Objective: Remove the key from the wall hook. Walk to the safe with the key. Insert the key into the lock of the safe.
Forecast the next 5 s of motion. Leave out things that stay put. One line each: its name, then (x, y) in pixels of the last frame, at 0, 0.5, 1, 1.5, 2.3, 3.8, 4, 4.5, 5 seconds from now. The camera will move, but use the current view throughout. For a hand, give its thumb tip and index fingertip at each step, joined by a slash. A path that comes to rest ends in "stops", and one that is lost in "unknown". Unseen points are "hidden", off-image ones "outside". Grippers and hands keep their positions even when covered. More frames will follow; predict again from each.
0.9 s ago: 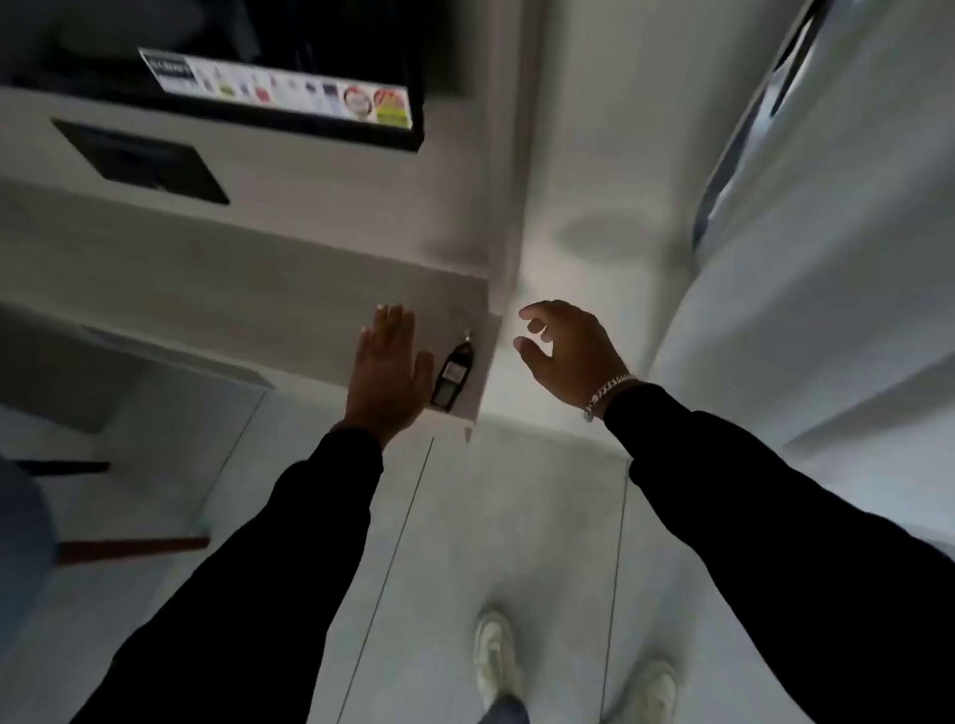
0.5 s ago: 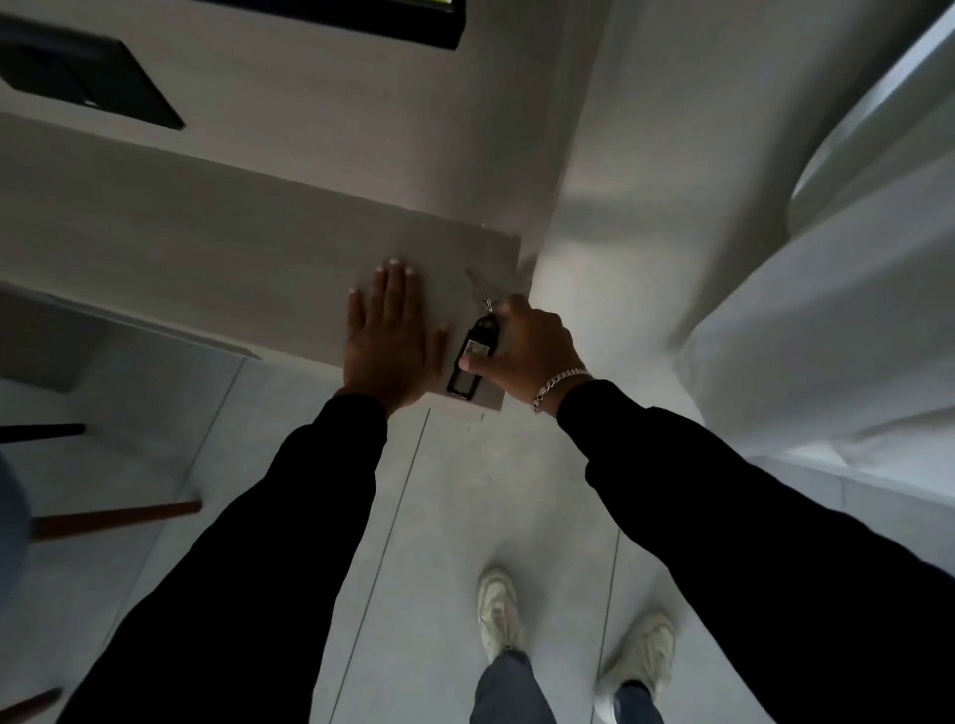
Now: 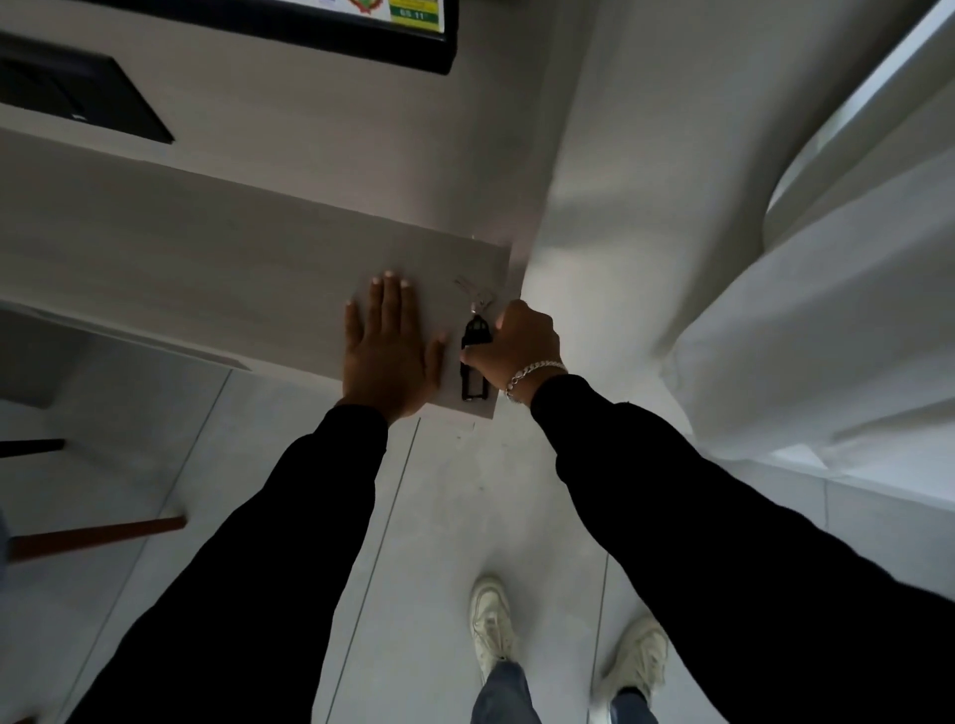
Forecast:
key with black numbered tag: (475, 354) (512, 367) (936, 512) outside hidden hidden hidden hidden hidden
left hand: (441, 334)/(400, 287) (466, 374)/(432, 319) (770, 449)/(728, 360) outside unknown
right hand: (471, 343)/(494, 330) (511, 348)/(515, 364) (923, 477)/(899, 482) outside unknown

